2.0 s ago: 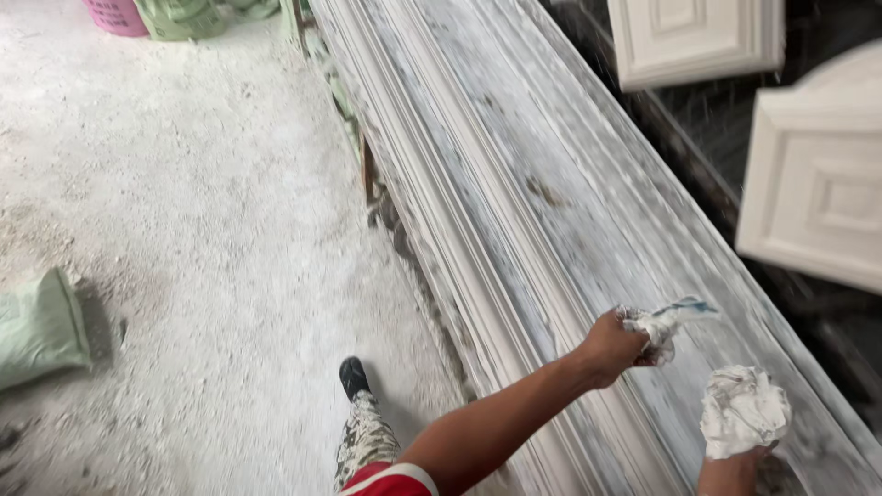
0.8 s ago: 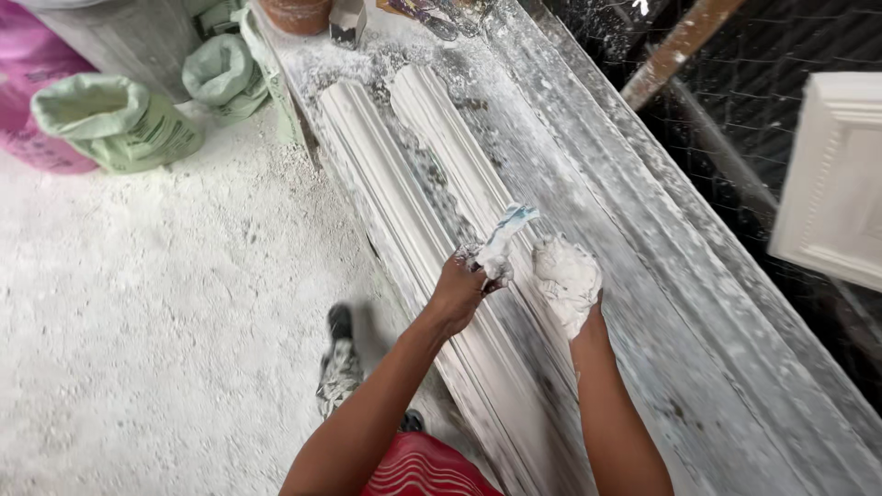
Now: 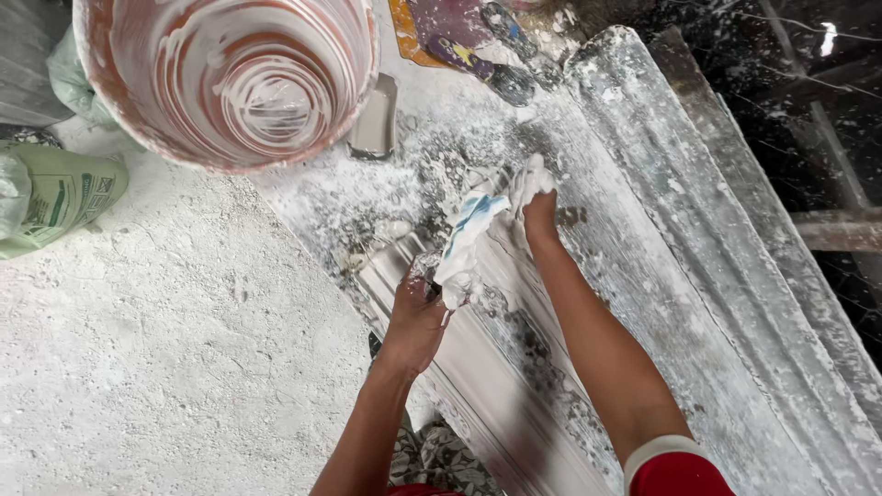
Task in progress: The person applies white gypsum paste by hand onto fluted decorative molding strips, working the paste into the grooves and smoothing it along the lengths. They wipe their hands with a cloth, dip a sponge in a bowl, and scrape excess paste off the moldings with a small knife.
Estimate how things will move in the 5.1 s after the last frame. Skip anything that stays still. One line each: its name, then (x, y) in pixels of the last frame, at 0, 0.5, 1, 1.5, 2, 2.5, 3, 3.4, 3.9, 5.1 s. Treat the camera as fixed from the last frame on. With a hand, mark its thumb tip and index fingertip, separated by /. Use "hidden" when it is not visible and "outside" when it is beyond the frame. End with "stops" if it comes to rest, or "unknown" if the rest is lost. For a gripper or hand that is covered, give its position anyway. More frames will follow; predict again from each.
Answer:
plaster-coated blue scraper: (469, 231) (455, 184) (477, 194) (480, 201) (475, 200) (499, 235) (546, 298) (600, 375) outside outside
left hand: (462, 281)/(444, 246) (452, 235)/(453, 218) (464, 215)/(440, 209) (460, 227)/(444, 225) (460, 236)/(439, 224) (479, 269)/(477, 253) (529, 336)/(526, 323) (576, 410)/(575, 392) outside outside
right hand: (528, 167)/(520, 180) (530, 175)/(526, 195) (494, 207)/(516, 165) (491, 209)/(496, 164) (475, 213)/(495, 169) (495, 254)/(513, 203) (541, 323)/(562, 274) (598, 401)/(623, 354) outside/(724, 494) outside

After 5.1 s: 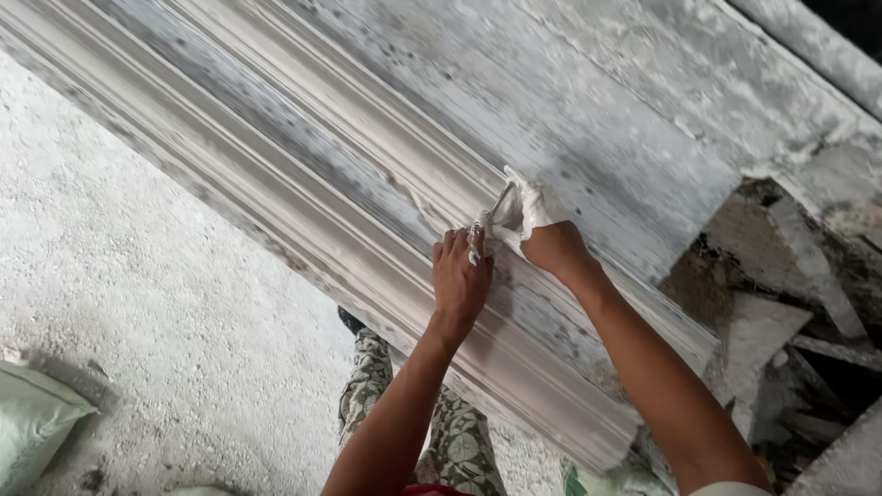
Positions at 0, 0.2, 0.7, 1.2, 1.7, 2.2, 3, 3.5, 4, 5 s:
plaster-coated blue scraper: (496, 205) (548, 247) (652, 336) (664, 380) (741, 349) (360, 92) outside outside outside outside
left hand: (488, 256)/(481, 226) (534, 296)/(527, 272) (615, 379)/(627, 362) (639, 425)/(647, 404) (677, 384)/(682, 366) (367, 153)/(383, 132) outside outside outside outside
right hand: (498, 231)/(515, 169) (554, 272)/(564, 217) (654, 355)/(674, 310) (627, 387)/(616, 375) (758, 403)/(748, 390) (463, 122)/(455, 113) outside outside outside outside

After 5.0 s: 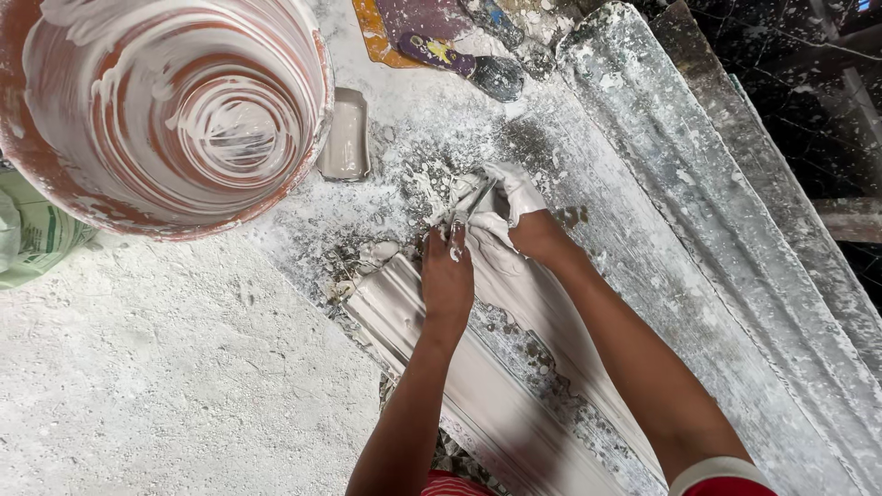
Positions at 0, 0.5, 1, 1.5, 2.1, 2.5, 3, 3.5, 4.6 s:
plaster-coated blue scraper: (473, 201) (471, 193) (502, 234) (542, 288) (618, 378) (700, 472) outside outside outside
left hand: (464, 239)/(438, 229) (449, 229)/(435, 227) (487, 273)/(478, 252) (527, 331)/(528, 313) (596, 421)/(596, 400) outside/(683, 491) outside outside outside
right hand: (473, 218)/(488, 165) (464, 216)/(486, 152) (493, 259)/(512, 211) (542, 310)/(561, 261) (613, 402)/(641, 356) (696, 494)/(719, 455) outside outside outside

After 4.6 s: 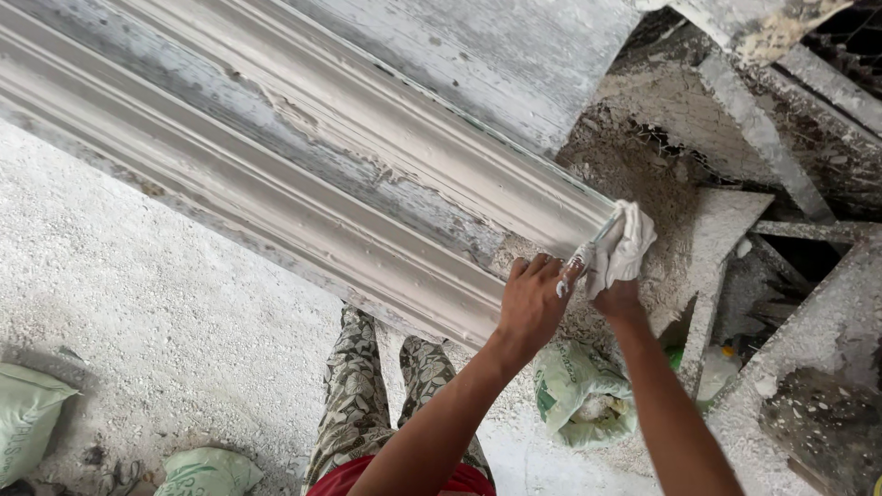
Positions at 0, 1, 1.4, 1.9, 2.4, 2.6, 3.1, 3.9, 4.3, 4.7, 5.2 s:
plaster-coated blue scraper: (601, 234) (390, 303) (293, 300) (46, 243) outside outside outside outside outside outside outside
left hand: (567, 280)/(577, 268) (380, 353)/(380, 322) (299, 347)/(307, 320) (69, 280)/(82, 259) outside outside outside outside outside outside outside
right hand: (596, 236)/(616, 205) (679, 318)/(641, 308) (527, 222)/(501, 228) (232, 121)/(235, 145) outside outside outside outside outside outside outside

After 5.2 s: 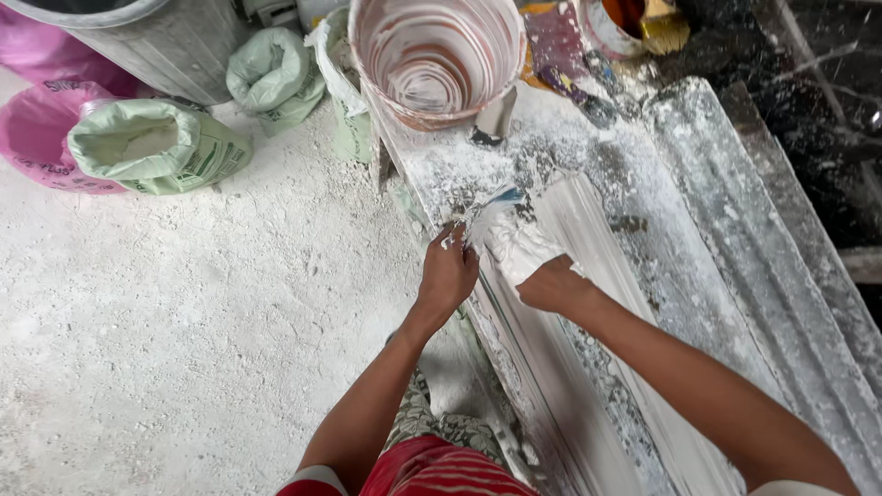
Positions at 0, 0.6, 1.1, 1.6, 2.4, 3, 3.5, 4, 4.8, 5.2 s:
plaster-coated blue scraper: (491, 208) (528, 266) (513, 228) (531, 250) (482, 237) (480, 240) (479, 242) (477, 246) (529, 348) (570, 425)
left hand: (471, 251)/(462, 224) (495, 300)/(487, 270) (500, 262)/(487, 238) (511, 276)/(511, 243) (471, 261)/(467, 238) (464, 257)/(460, 239) (463, 259)/(457, 240) (464, 262)/(459, 246) (511, 376)/(504, 362) (553, 460)/(554, 446)
right hand: (511, 263)/(492, 235) (517, 258)/(506, 238) (522, 228)/(521, 212) (520, 194)/(517, 184) (512, 262)/(521, 268) (507, 272)/(515, 281) (508, 281)/(514, 289) (510, 285)/(513, 291) (553, 385)/(552, 381) (580, 444)/(595, 412)

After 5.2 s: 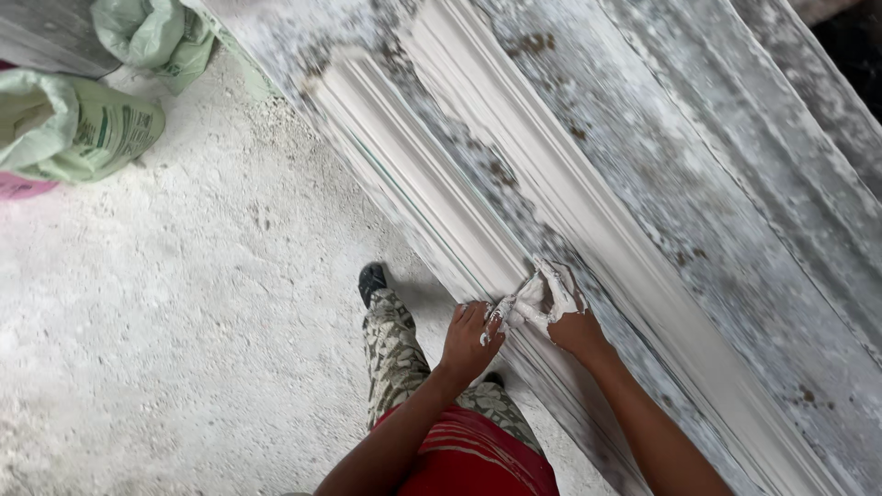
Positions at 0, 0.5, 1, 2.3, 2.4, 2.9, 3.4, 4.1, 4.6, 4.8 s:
plaster-coated blue scraper: (517, 292) (640, 431) outside outside outside outside outside outside stops
left hand: (504, 330)/(502, 316) (624, 474)/(625, 455) outside outside outside outside outside outside outside outside
right hand: (532, 309)/(541, 272) (647, 446)/(659, 405) outside outside outside outside outside outside outside outside

